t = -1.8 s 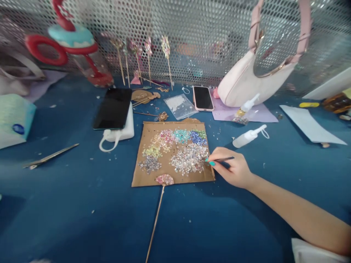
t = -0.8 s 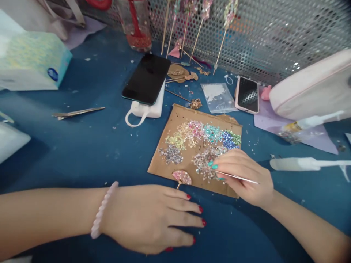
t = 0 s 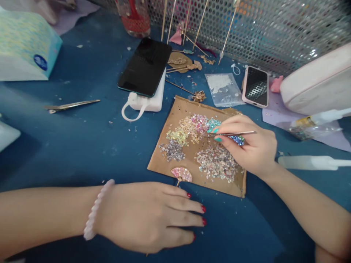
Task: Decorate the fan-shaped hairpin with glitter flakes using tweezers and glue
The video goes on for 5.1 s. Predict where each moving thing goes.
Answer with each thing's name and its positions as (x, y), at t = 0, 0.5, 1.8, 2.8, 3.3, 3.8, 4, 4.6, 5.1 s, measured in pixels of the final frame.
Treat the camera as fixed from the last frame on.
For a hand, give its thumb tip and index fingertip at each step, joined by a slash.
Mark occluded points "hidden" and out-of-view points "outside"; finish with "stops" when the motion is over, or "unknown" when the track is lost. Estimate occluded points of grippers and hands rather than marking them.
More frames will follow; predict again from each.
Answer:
metal tweezers: (229, 134) (227, 135) (224, 178) (219, 192) (222, 194) stops
left hand: (174, 248)/(194, 238) (175, 242)/(193, 236) (181, 240)/(195, 236) stops
right hand: (218, 135)/(215, 135) (219, 135)/(216, 136) (208, 179)/(204, 181) (205, 189)/(198, 193) (205, 190)/(199, 193) (207, 191)/(201, 194) (207, 189)/(200, 191) (207, 189)/(202, 192) (208, 192)/(200, 194)

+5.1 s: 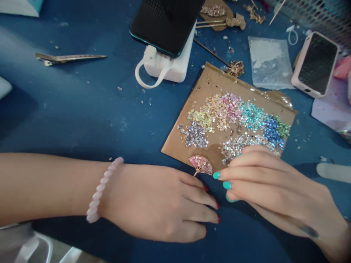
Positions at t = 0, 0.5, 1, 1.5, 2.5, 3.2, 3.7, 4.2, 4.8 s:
metal tweezers: (262, 205) (267, 206) (303, 178) (312, 199) (299, 199) (284, 203) (263, 202) stops
left hand: (197, 237)/(205, 233) (197, 235)/(202, 233) (197, 235)/(207, 231) (195, 232)/(207, 234) outside (195, 252)/(211, 244) (197, 240)/(227, 257) (198, 238)/(223, 248) (198, 237)/(211, 244)
right hand: (242, 195)/(228, 195) (241, 194)/(232, 198) (254, 169)/(251, 174) (270, 186)/(270, 188) (270, 186)/(268, 188) (255, 193)/(253, 196) (237, 190)/(234, 193) (237, 190)/(233, 194) (237, 189)/(231, 195)

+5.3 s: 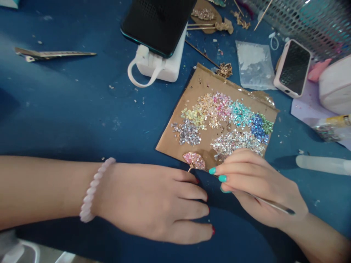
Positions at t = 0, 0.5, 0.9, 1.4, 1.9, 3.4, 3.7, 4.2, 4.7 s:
fan-shaped hairpin with pink glitter: (192, 164) (192, 164) (193, 164) (192, 164) (193, 163) (194, 165) (193, 156) (200, 169) (196, 128)
metal tweezers: (248, 192) (252, 195) (251, 193) (255, 192) (256, 188) (255, 227) (273, 223) (292, 242) (238, 208)
left hand: (194, 231)/(211, 232) (194, 229)/(205, 235) (192, 229)/(201, 239) (194, 227)/(200, 238) (192, 229)/(202, 232) (177, 238)/(186, 227) (189, 192)/(173, 177) (175, 202)/(160, 199) (174, 163)/(180, 149)
right hand: (227, 182)/(221, 189) (231, 181)/(224, 189) (230, 183)/(223, 187) (232, 180)/(228, 184) (232, 180)/(233, 180) (230, 209)/(240, 217) (250, 212)/(257, 218) (272, 233)/(264, 218) (221, 200)/(212, 200)

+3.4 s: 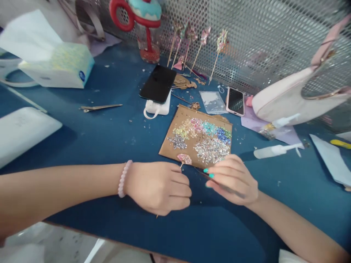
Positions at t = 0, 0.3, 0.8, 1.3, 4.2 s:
fan-shaped hairpin with pink glitter: (184, 161) (184, 161) (190, 173) (184, 145) (185, 151)
metal tweezers: (220, 185) (227, 178) (238, 186) (214, 182) (207, 183)
left hand: (178, 207)/(184, 204) (183, 179)/(171, 176) (174, 182)/(164, 186) (171, 162)/(174, 153) (170, 165)/(173, 156)
right hand: (208, 181)/(211, 180) (217, 178)/(218, 176) (228, 184)/(223, 176) (204, 181)/(198, 179) (210, 189)/(202, 190)

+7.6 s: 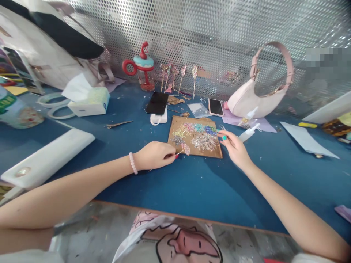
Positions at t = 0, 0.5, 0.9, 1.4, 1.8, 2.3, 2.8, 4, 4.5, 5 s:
fan-shaped hairpin with pink glitter: (184, 150) (184, 147) (183, 148) (182, 155) (183, 164) (183, 158) (180, 151) (182, 155) (182, 154) (179, 155)
metal tweezers: (228, 138) (227, 141) (228, 147) (223, 156) (219, 158) (226, 161) (224, 160) (222, 165) (222, 165) (219, 160)
cardboard tray with glitter flakes: (194, 136) (195, 136) (195, 139) (195, 153) (193, 162) stops
left hand: (175, 160)/(177, 153) (177, 158)/(180, 151) (176, 159)/(179, 153) (176, 166)/(174, 163) (173, 171)/(166, 177) (179, 163)/(177, 168) (182, 169)/(178, 167) (183, 173)/(182, 176) (182, 174)/(182, 175) (184, 166)/(182, 176)
right hand: (224, 139)/(218, 133) (221, 140)/(216, 135) (221, 145)/(214, 140) (217, 158)/(209, 147) (215, 165)/(208, 153) (219, 160)/(209, 155) (221, 164)/(211, 156) (212, 169)/(211, 170) (213, 168)/(212, 170) (213, 159)/(213, 164)

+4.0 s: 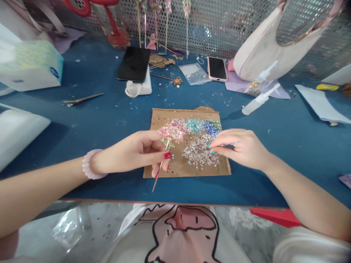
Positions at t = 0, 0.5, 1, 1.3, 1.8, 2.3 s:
fan-shaped hairpin with pink glitter: (169, 136) (170, 135) (166, 136) (163, 137) (147, 107) (139, 120)
metal tweezers: (224, 145) (224, 145) (221, 139) (220, 140) stops
left hand: (171, 160)/(170, 165) (170, 161)/(170, 163) (174, 150)/(171, 163) (170, 150)/(172, 155) (155, 116)/(159, 118) (140, 130)/(144, 125)
right hand: (211, 150)/(210, 151) (212, 149)/(211, 151) (213, 138)/(212, 145) (213, 140)/(210, 145) stops

